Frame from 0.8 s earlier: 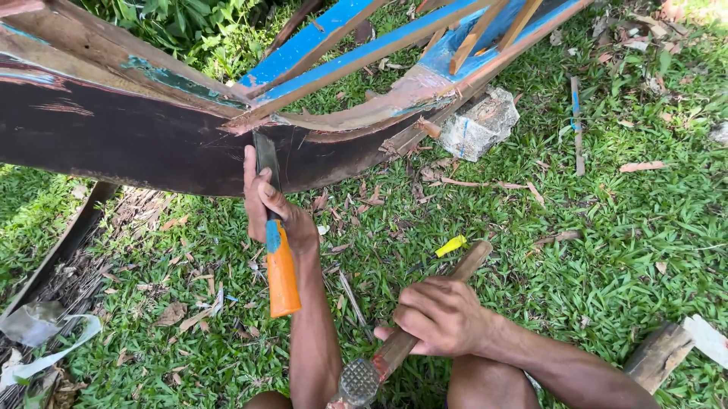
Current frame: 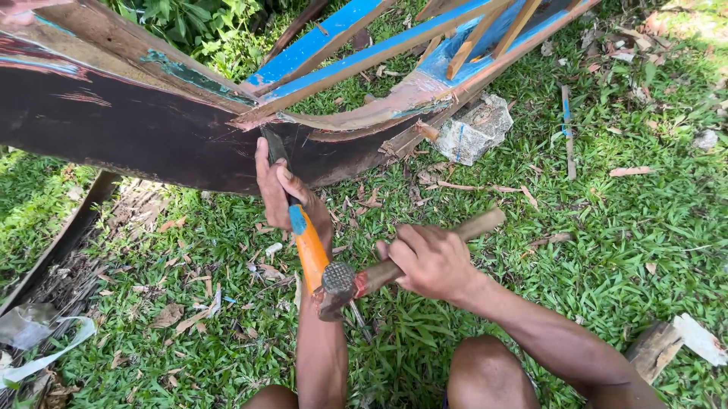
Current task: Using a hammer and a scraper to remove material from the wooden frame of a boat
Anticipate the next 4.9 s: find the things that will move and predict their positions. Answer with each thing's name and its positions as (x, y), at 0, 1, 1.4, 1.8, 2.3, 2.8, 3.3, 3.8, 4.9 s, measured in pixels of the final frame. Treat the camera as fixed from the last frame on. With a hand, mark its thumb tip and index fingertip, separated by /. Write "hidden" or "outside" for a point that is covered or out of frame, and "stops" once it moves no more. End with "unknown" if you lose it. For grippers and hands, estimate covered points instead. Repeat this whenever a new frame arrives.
chisel scraper with orange handle: (296, 216) (294, 216) (297, 218) (304, 216) (315, 214) (312, 216) (309, 214) (323, 216) (316, 217)
claw hammer with wooden handle: (392, 269) (415, 329) (409, 332) (418, 334) (426, 319) (421, 313) (412, 293) (418, 302) (426, 299)
left hand: (282, 183)/(286, 173) (283, 166)/(273, 157) (286, 167)/(281, 163) (291, 169)/(285, 165) (296, 169)/(290, 168) (294, 165)/(288, 164) (295, 164)/(289, 162) (310, 171)/(304, 170) (304, 173)/(298, 169)
right hand: (386, 252)/(398, 260) (387, 300)/(415, 314) (390, 297)/(410, 310) (393, 300)/(411, 313) (400, 283)/(417, 290) (402, 275)/(415, 285) (407, 269)/(418, 283) (408, 274)/(422, 290) (417, 272)/(428, 286)

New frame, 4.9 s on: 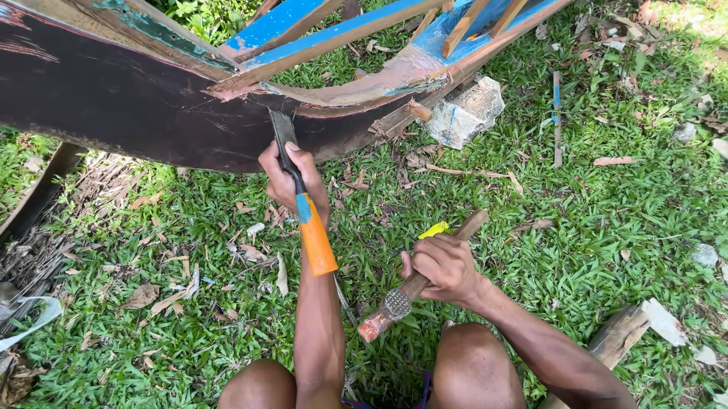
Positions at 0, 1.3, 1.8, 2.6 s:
chisel scraper with orange handle: (301, 195) (312, 182) (299, 192) (317, 195)
claw hammer with wooden handle: (415, 283) (394, 241) (404, 269) (415, 291)
left hand: (289, 147)/(283, 144) (293, 140)/(282, 136) (288, 138)/(282, 137) (304, 149)/(300, 146)
right hand: (406, 255)/(417, 271) (393, 233)/(408, 244) (399, 247)/(411, 263) (402, 258)/(414, 273)

